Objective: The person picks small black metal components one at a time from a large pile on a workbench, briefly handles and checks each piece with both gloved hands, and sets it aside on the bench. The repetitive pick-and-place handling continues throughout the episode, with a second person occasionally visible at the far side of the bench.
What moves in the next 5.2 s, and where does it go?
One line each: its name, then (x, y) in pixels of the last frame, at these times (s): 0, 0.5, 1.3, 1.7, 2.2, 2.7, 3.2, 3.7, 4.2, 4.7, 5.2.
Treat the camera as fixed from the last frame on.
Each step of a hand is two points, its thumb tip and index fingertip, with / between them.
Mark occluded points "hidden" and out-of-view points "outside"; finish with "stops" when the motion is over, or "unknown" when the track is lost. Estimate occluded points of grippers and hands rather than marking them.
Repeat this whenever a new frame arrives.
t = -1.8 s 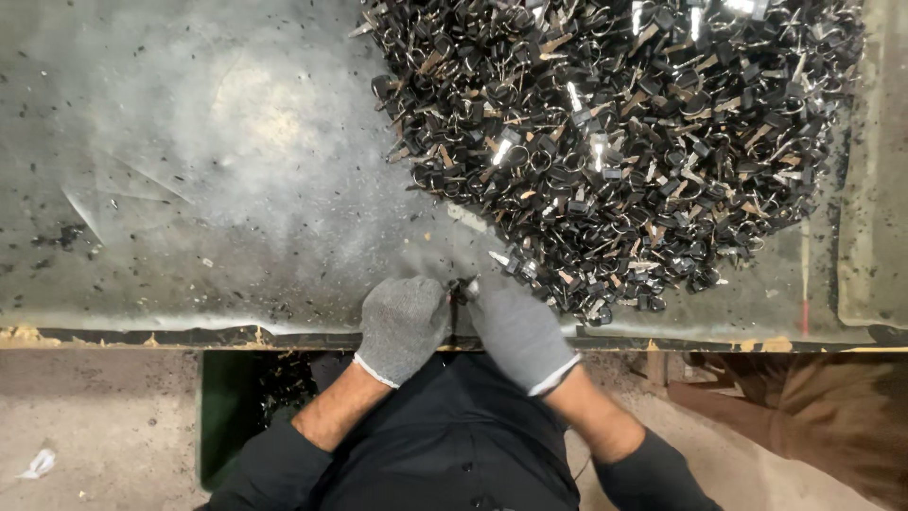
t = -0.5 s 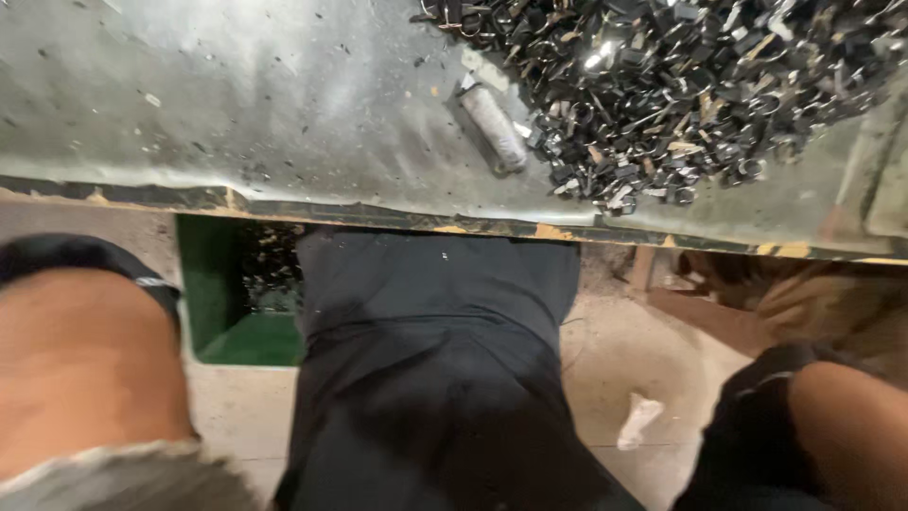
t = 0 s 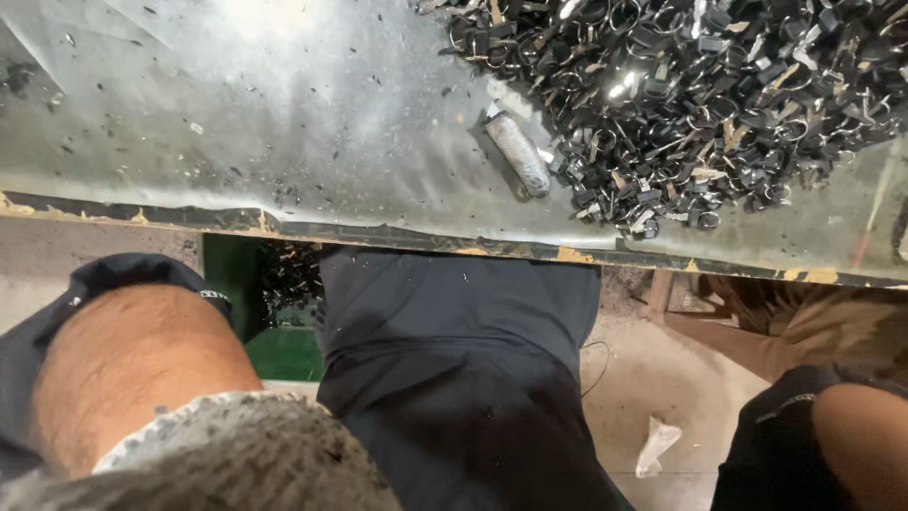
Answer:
small trimming knife with taped handle: (516, 152) (516, 152) (567, 223) (547, 241) (532, 191) (528, 183) (525, 178) (503, 187) (516, 199) (517, 180) (506, 208)
black-headed keys on a ring: hidden hidden (562, 167) (546, 170) (507, 155) (507, 156) (512, 163) (526, 157) (519, 165) (508, 160) hidden

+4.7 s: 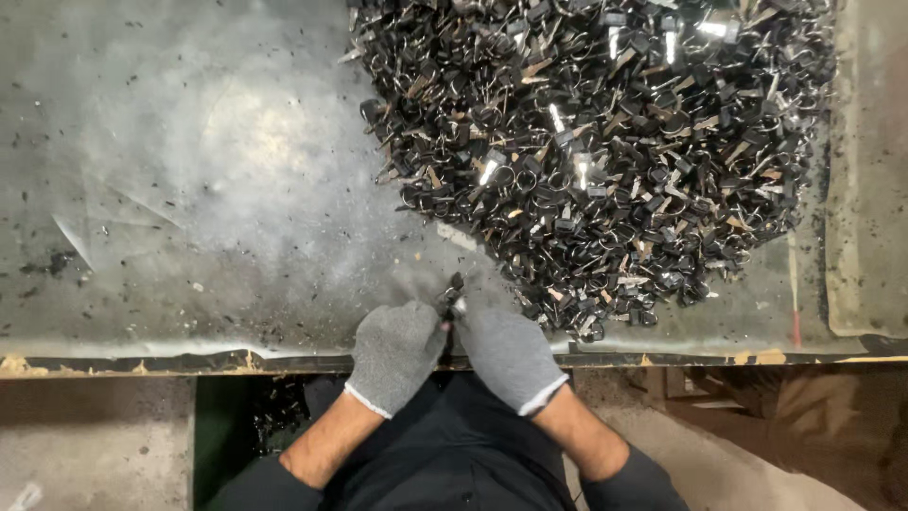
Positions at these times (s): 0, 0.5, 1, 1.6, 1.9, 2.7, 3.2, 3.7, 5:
small trimming knife with taped handle: (460, 307) (454, 330) (466, 304) (469, 304) (459, 301) (453, 310) (468, 317) (453, 317) (459, 308)
black-headed keys on a ring: hidden (470, 301) (451, 285) (447, 279) (455, 285) (447, 281) (453, 301) (448, 293) hidden
left hand: (446, 332)/(433, 330) (454, 311)/(465, 289) (439, 307)/(437, 296) (440, 307)/(445, 281) (437, 306)/(440, 293) (435, 308)/(446, 293) (433, 312)/(430, 298) (430, 309)/(438, 283) (422, 220)/(422, 207)
right hand: (464, 327)/(473, 308) (467, 341)/(474, 326) (461, 321)/(476, 295) (474, 320)/(478, 301) (471, 316)/(478, 267) (462, 329)/(465, 302) (471, 337)/(482, 324) (460, 333)/(474, 310) (460, 330)/(471, 297)

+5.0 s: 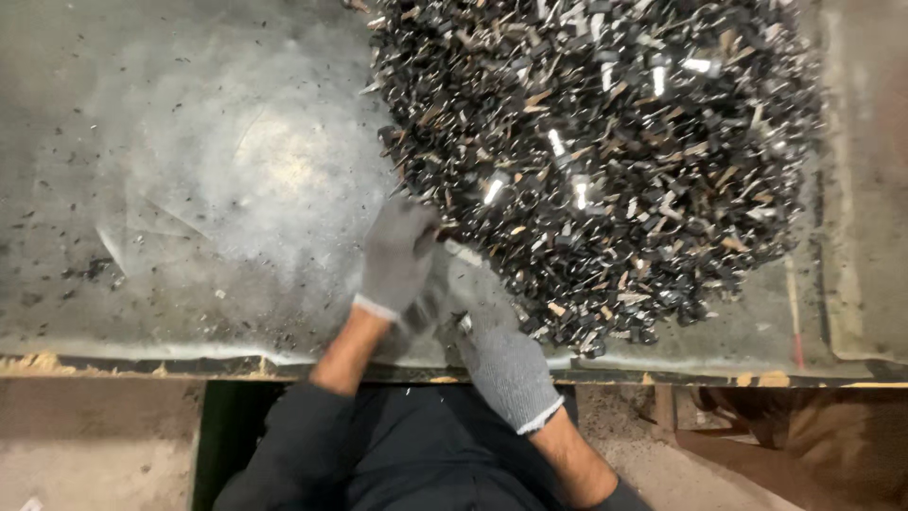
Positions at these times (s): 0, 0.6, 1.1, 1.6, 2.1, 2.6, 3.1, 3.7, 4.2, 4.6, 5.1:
small trimming knife with taped handle: (465, 324) (486, 335) (501, 346) (481, 352) (501, 304) (504, 295) (459, 318) (466, 319) (462, 325) (474, 306) (458, 333)
black-headed keys on a ring: (441, 233) (431, 274) (464, 352) (459, 337) (472, 299) (457, 294) (451, 298) (460, 303) (456, 303) (459, 302) (460, 313)
left hand: (432, 236)/(432, 224) (444, 276)/(424, 241) (468, 367)/(472, 333) (462, 333)/(462, 322) (466, 309)/(476, 288) (449, 315)/(449, 279) (439, 317)/(441, 294) (442, 319)/(443, 293) (441, 318)/(447, 290) (439, 325)/(439, 308) (440, 337)/(437, 334)
right hand: (465, 344)/(476, 313) (469, 341)/(493, 293) (478, 359)/(484, 318) (459, 365)/(472, 327) (464, 313)/(496, 286) (485, 317)/(498, 282) (461, 328)/(469, 293) (470, 323)/(483, 311) (475, 338)/(482, 300) (467, 327)/(486, 279) (463, 344)/(477, 332)

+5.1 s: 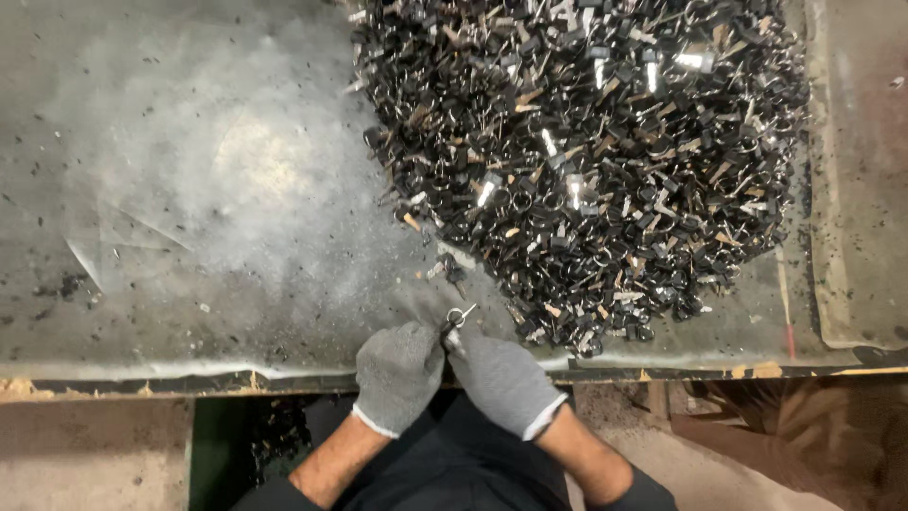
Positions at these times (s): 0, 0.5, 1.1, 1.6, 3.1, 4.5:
small trimming knife with taped handle: (453, 339) (440, 361) (464, 318) (455, 312) (457, 307) (458, 316)
black-headed keys on a ring: hidden (440, 317) (460, 287) (455, 289) (446, 292) (450, 302)
left hand: (435, 345)/(431, 343) (434, 331)/(436, 314) (440, 324)/(442, 302) (436, 321)/(442, 294) (437, 316)/(449, 292) (433, 325)/(441, 309)
right hand: (458, 351)/(471, 338) (446, 373)/(458, 342) (459, 331)/(471, 294) (468, 332)/(475, 293) (473, 325)/(474, 315) (476, 331)/(481, 309)

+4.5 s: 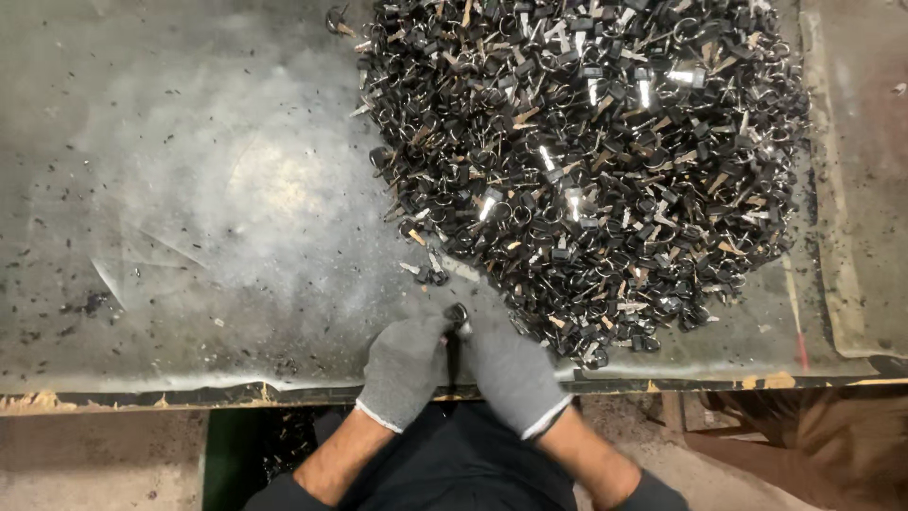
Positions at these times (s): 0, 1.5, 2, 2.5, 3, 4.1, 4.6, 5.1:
black-headed keys on a ring: (430, 274) (454, 297) (458, 299) (455, 302) (461, 304) (450, 307) hidden hidden
left hand: (439, 338)/(446, 322) (440, 332)/(439, 310) (440, 322)/(443, 295) (447, 329)/(446, 318) (435, 334)/(448, 314) (435, 341)/(453, 321) (442, 347)/(442, 327) (441, 320)/(443, 297)
right hand: (481, 343)/(486, 321) (457, 342)/(466, 307) (469, 331)/(474, 293) (473, 338)/(481, 282) (470, 346)/(476, 311) (463, 354)/(471, 330) (472, 353)/(481, 326) (474, 352)/(488, 304)

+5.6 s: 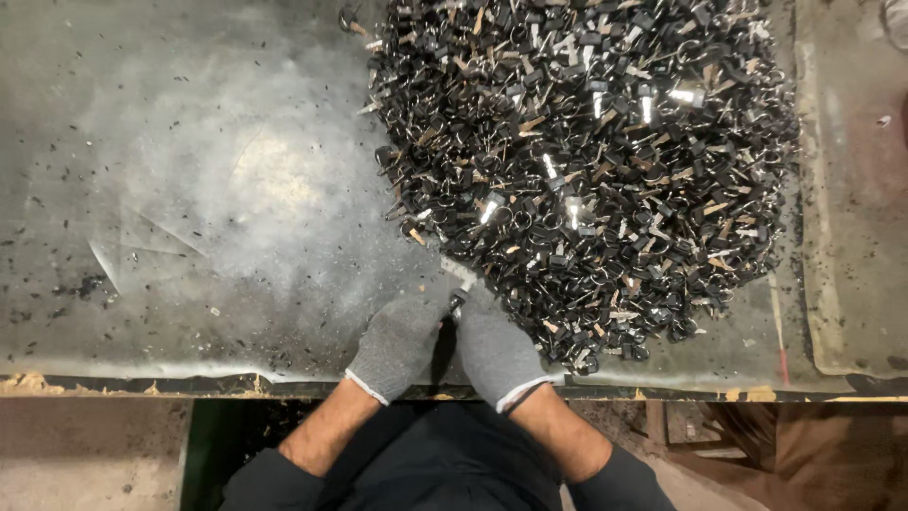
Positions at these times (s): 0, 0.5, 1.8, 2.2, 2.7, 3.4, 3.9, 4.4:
small trimming knife with taped handle: (457, 312) (456, 332) (469, 322) (459, 326) stops
left hand: (436, 323)/(452, 294) (436, 333)/(436, 315) (459, 318)/(461, 301) (439, 327)/(438, 315) (438, 327)/(442, 311) (435, 324)/(435, 310) (436, 329)/(440, 315) (442, 329)/(448, 305)
right hand: (466, 329)/(473, 303) (468, 348)/(476, 326) (471, 348)/(480, 330) (455, 346)/(469, 327) (466, 339)/(466, 321) (463, 337)/(465, 330) (463, 335)/(472, 317) (467, 339)/(476, 319)

